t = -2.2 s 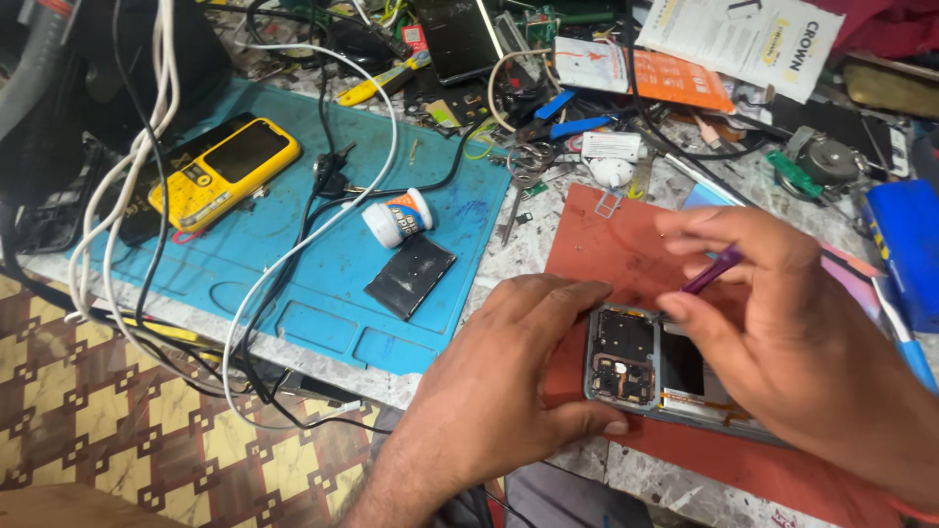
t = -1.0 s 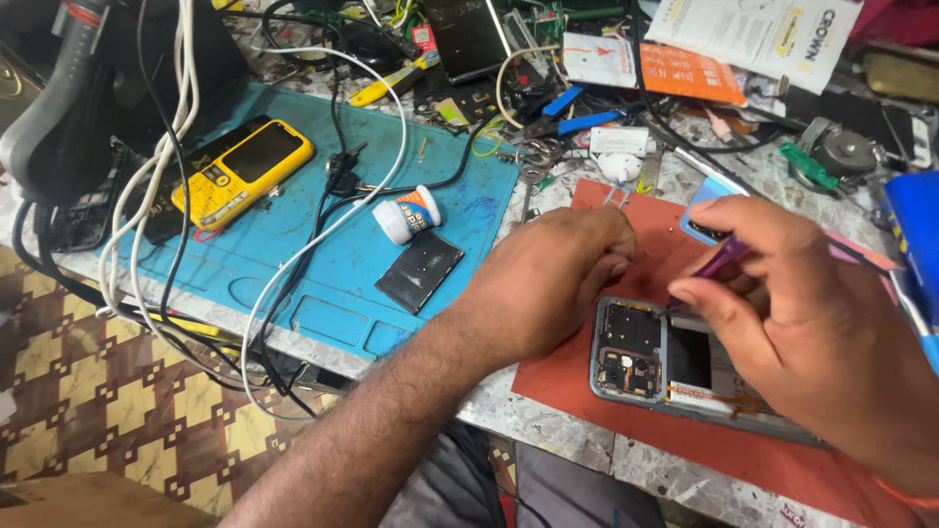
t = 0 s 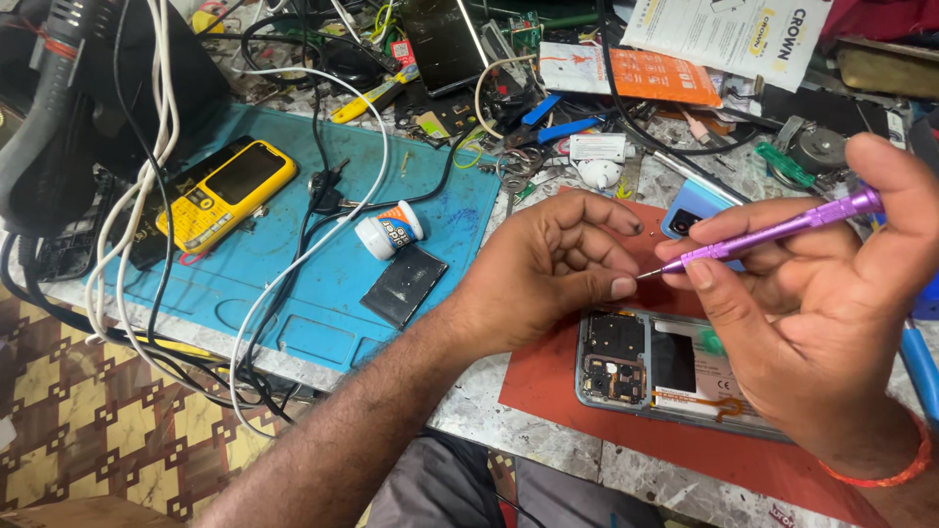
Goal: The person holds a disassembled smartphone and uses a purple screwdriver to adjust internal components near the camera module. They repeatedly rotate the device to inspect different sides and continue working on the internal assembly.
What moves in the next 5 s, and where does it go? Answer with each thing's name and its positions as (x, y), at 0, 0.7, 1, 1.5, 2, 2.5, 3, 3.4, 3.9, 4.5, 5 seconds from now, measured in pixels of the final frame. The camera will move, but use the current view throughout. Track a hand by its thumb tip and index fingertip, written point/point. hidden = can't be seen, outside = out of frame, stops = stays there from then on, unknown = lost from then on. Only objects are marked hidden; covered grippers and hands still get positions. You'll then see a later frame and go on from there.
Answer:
purple screwdriver: (766, 235) (765, 231) (759, 233) (762, 302) (753, 312) (694, 318) (721, 304) (701, 301) (703, 301) (701, 311) (643, 231)
left hand: (623, 283)/(630, 232) (624, 275)/(632, 241) (623, 253)/(636, 243) (617, 259)/(637, 250) (618, 262)/(638, 251) (629, 283)/(651, 249) (592, 435)/(603, 275) (597, 430)/(600, 270) (596, 432)/(598, 272) (598, 430)/(611, 301) (598, 427)/(600, 327)
right hand: (702, 267)/(841, 157) (699, 258)/(837, 161) (700, 259)/(831, 160) (717, 328)/(818, 216) (715, 345)/(801, 242) (691, 366)/(706, 289) (666, 343)/(740, 230) (678, 347)/(689, 250) (703, 339)/(723, 255) (691, 343)/(705, 248) (636, 255)/(613, 224)

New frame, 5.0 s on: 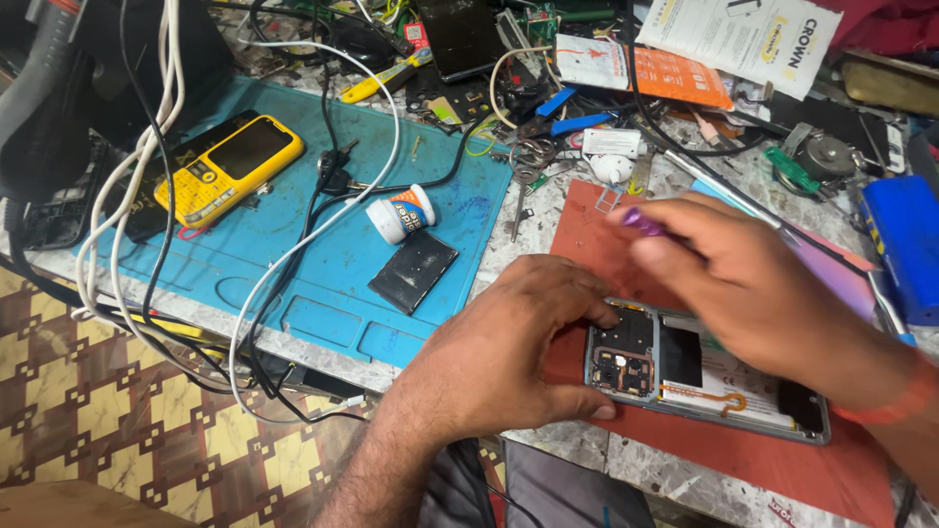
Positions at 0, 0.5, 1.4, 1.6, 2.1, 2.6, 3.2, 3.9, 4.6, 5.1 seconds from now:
purple screwdriver: (651, 227) (604, 239) (627, 297) (628, 303) (721, 247) (708, 267) (703, 267) (674, 271) (653, 240) (654, 243)
left hand: (600, 420)/(606, 321) (604, 421)/(597, 311) (613, 423)/(593, 213) (613, 423)/(597, 215) (610, 422)/(596, 219) (610, 426)/(598, 223) (610, 425)/(600, 222) (610, 424)/(597, 224) (609, 420)/(583, 286) (605, 420)/(580, 294)
right hand: (644, 251)/(621, 220) (588, 248)/(597, 240) (634, 309)/(619, 291) (635, 310)/(622, 295) (678, 282)/(689, 233) (675, 290)/(738, 213) (676, 287)/(738, 213) (632, 302)/(683, 219) (609, 276)/(639, 183) (616, 275)/(654, 181)

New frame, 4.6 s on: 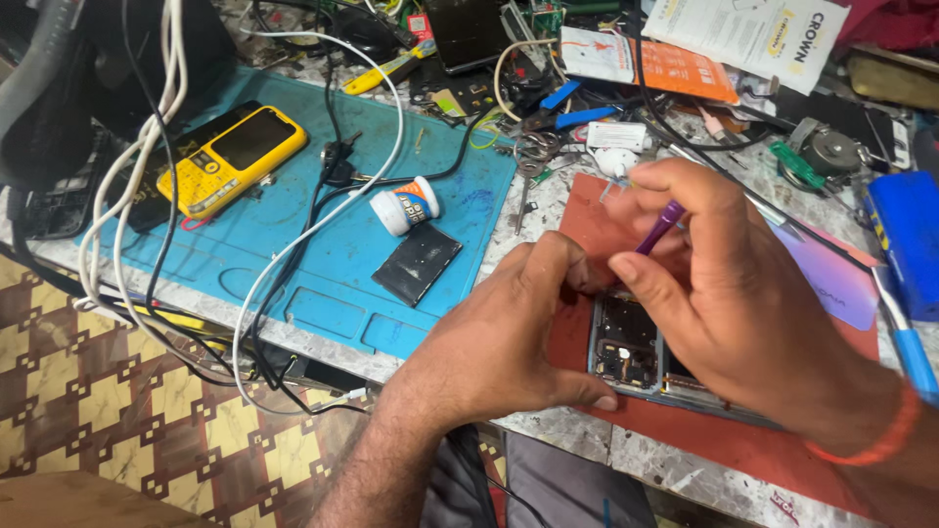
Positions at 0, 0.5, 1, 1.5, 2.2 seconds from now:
purple screwdriver: (656, 235) (656, 237) (659, 230) (609, 173) (700, 272)
left hand: (609, 414)/(585, 280) (605, 414)/(581, 288) (605, 408)/(564, 325) (607, 413)/(564, 328) (611, 413)/(584, 307)
right hand: (611, 270)/(643, 177) (618, 269)/(657, 175) (638, 267)/(678, 145) (587, 196)/(607, 188) (676, 294)/(673, 287)

